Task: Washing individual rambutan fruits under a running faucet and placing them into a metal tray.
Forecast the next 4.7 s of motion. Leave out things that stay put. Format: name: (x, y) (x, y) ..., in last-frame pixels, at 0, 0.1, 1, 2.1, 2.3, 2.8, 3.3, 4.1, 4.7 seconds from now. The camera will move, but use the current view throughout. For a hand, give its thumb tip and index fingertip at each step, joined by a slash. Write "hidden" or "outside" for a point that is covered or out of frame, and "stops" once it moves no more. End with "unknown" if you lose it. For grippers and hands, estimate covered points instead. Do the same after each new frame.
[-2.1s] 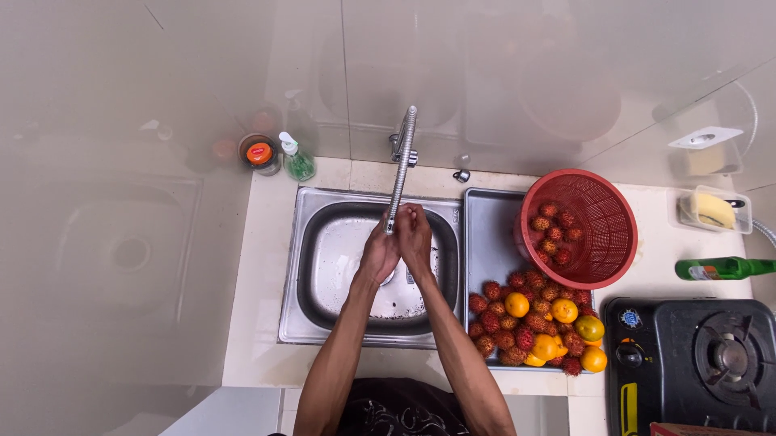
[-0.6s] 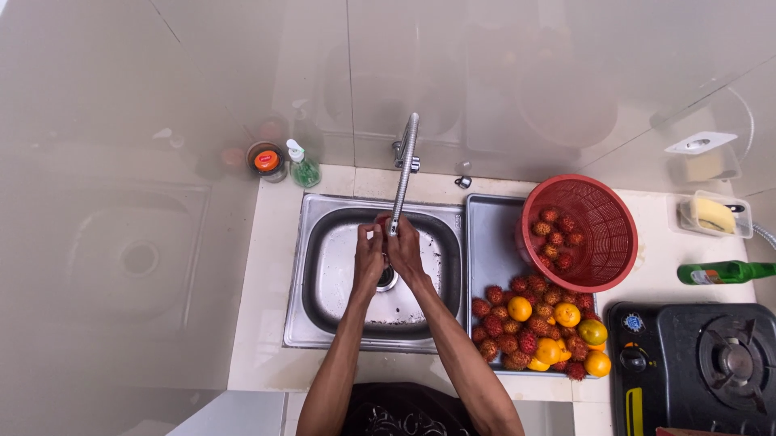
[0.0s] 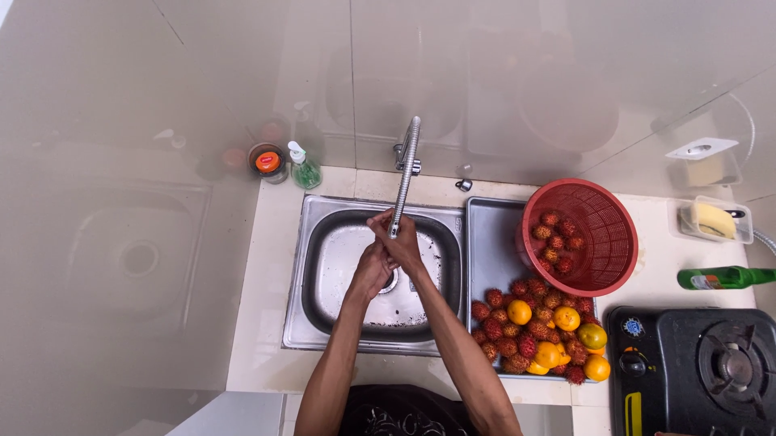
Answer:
red rambutan: hidden hidden (413, 217) (408, 221) (409, 221) (403, 222) (390, 218) (401, 215) hidden
left hand: (380, 233)/(395, 238) (382, 232)/(394, 235) (414, 228)/(395, 204) (408, 241)/(399, 204) (409, 248)/(398, 208) (400, 239)/(396, 203) (389, 229)/(388, 204) (396, 212)/(391, 202) (402, 223)/(393, 207)
right hand: (366, 222)/(370, 219) (375, 217)/(377, 216) (392, 214)/(391, 211) (386, 218)/(385, 213) (385, 219)/(384, 213) (382, 216)/(381, 210) (374, 211)/(373, 205) stops

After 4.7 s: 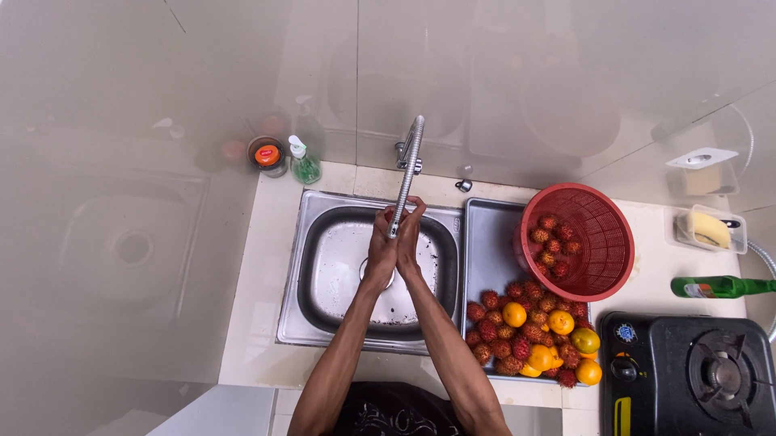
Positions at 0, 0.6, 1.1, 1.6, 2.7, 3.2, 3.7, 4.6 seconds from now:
red rambutan: hidden hidden hidden hidden hidden (406, 229) (408, 230) (388, 238)
left hand: (403, 222)/(394, 206) (408, 225)/(397, 203) (396, 217)/(384, 207) (381, 212)/(388, 199) (408, 229)/(407, 199) (416, 239)/(408, 202) (411, 249)/(412, 208) (401, 246)/(390, 205)
right hand: (376, 213)/(374, 202) (375, 210)/(373, 198) (375, 215)/(371, 202) (383, 212)/(380, 198) (397, 215)/(393, 205) (408, 215)/(404, 213) (412, 207)/(407, 219) (377, 222)/(379, 216)

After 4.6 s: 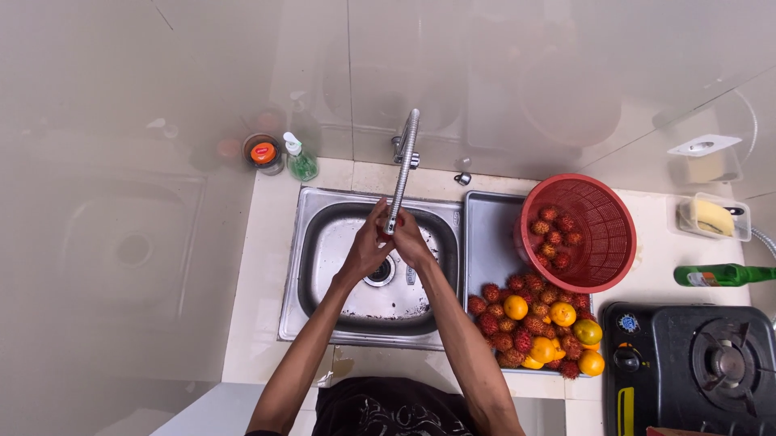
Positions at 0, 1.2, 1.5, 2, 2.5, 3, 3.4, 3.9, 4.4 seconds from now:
red rambutan: (386, 235) hidden hidden (382, 219) (389, 234) (389, 237) (389, 235) (384, 218) (391, 232)
left hand: (398, 243)/(386, 202) (392, 224)/(392, 204) (381, 213)/(387, 215) (370, 213)/(375, 209) (372, 223)/(380, 217) (389, 233)/(388, 233) (383, 226)/(386, 226) (387, 232)/(377, 206) (382, 216)/(381, 200)
right hand: (374, 218)/(376, 213) (401, 201)/(396, 226) (403, 214)/(392, 227) (381, 219)/(379, 216) (399, 208)/(392, 217) (398, 224)/(392, 223) (397, 224)/(396, 219) (396, 212)/(383, 215) (400, 220)/(394, 234)

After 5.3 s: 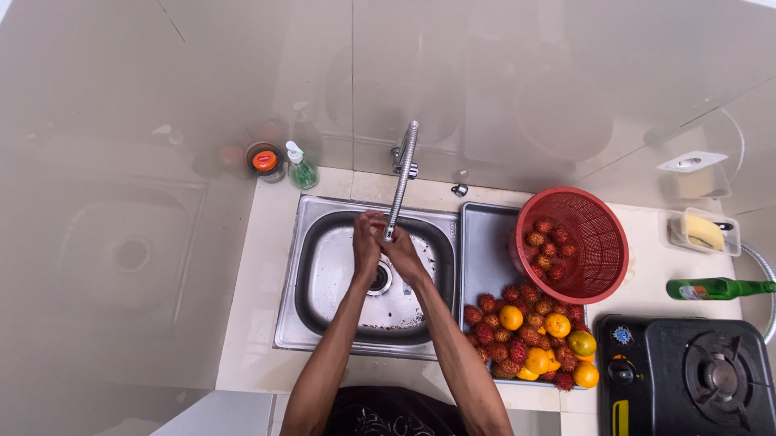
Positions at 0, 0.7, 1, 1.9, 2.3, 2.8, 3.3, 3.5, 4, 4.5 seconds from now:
red rambutan: (378, 230) hidden hidden hidden (382, 238) (387, 241) stops
left hand: (366, 216)/(379, 210) (394, 223)/(393, 203) (393, 226)/(398, 217) (382, 220)/(391, 231) (373, 224)/(386, 215) (391, 241)/(395, 219) (397, 247)/(392, 220) (386, 235)/(382, 216) (385, 234)/(388, 224) (395, 241)/(388, 221)
right hand: (394, 228)/(396, 228) (391, 227)/(399, 216) (384, 228)/(394, 212) (386, 233)/(390, 243) (390, 221)/(378, 225) (395, 221)/(381, 225) (402, 225)/(390, 224) (398, 224)/(386, 224) (396, 221)/(378, 226) (397, 220)/(392, 228)

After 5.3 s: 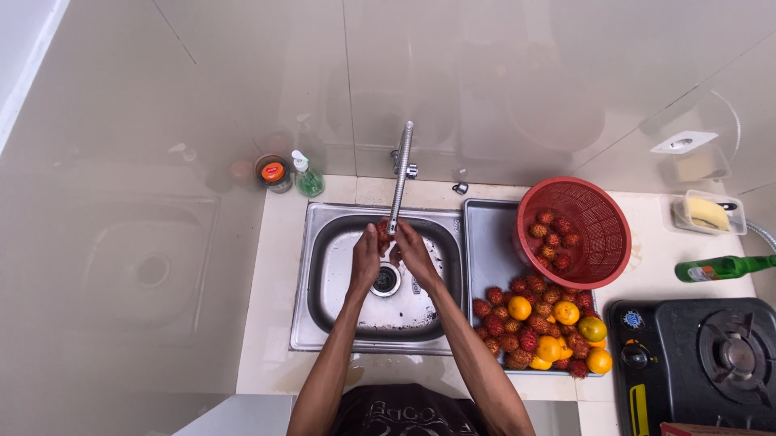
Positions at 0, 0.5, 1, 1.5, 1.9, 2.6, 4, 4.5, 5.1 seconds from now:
red rambutan: (384, 230) (390, 239) (389, 227) (391, 235) (392, 242) (396, 236) (383, 224) (402, 264) (392, 270)
left hand: (370, 222)/(386, 241) (386, 229)/(387, 224) (387, 236)/(380, 220) (367, 224)/(382, 220) (386, 216)/(397, 215) (400, 209)/(406, 210) (401, 218)/(403, 218) (399, 249)/(400, 254) (405, 276)/(377, 249)
right hand: (396, 228)/(387, 219) (400, 223)/(386, 221) (396, 214)/(389, 212) (392, 228)/(387, 234) (388, 235)/(388, 236) (396, 220)/(389, 225) (378, 231)/(383, 214) (396, 270)/(402, 253) (397, 281)/(395, 261)

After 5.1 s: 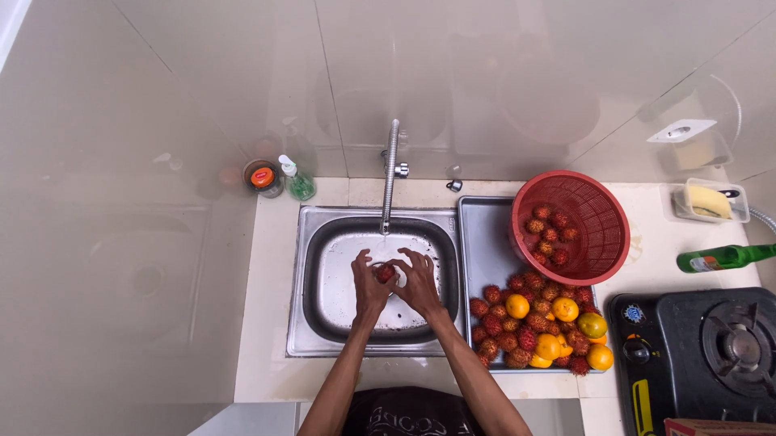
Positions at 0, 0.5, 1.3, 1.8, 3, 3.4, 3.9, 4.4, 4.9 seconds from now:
red rambutan: (386, 272) (394, 267) (394, 262) (399, 267) (399, 264) (398, 260) (547, 230) (585, 234) (585, 234)
red rambutan: (492, 294) (492, 294) (492, 294) (492, 294) (492, 294) (492, 294) (492, 294) (494, 291) (413, 240)
left hand: (398, 278)/(370, 251) (392, 279)/(383, 284) (393, 261)/(390, 265) (397, 284)/(380, 247) (392, 273)/(387, 277) (393, 274)/(390, 269) (392, 305)/(386, 296) (406, 314)/(401, 303) (382, 269)/(377, 260)
right hand: (391, 283)/(388, 264) (392, 280)/(403, 252) (390, 274)/(404, 256) (405, 260)/(406, 254) (390, 274)/(404, 254) (389, 273)/(399, 252) (532, 230)/(555, 217) (482, 290)/(486, 279) (403, 246)/(412, 227)

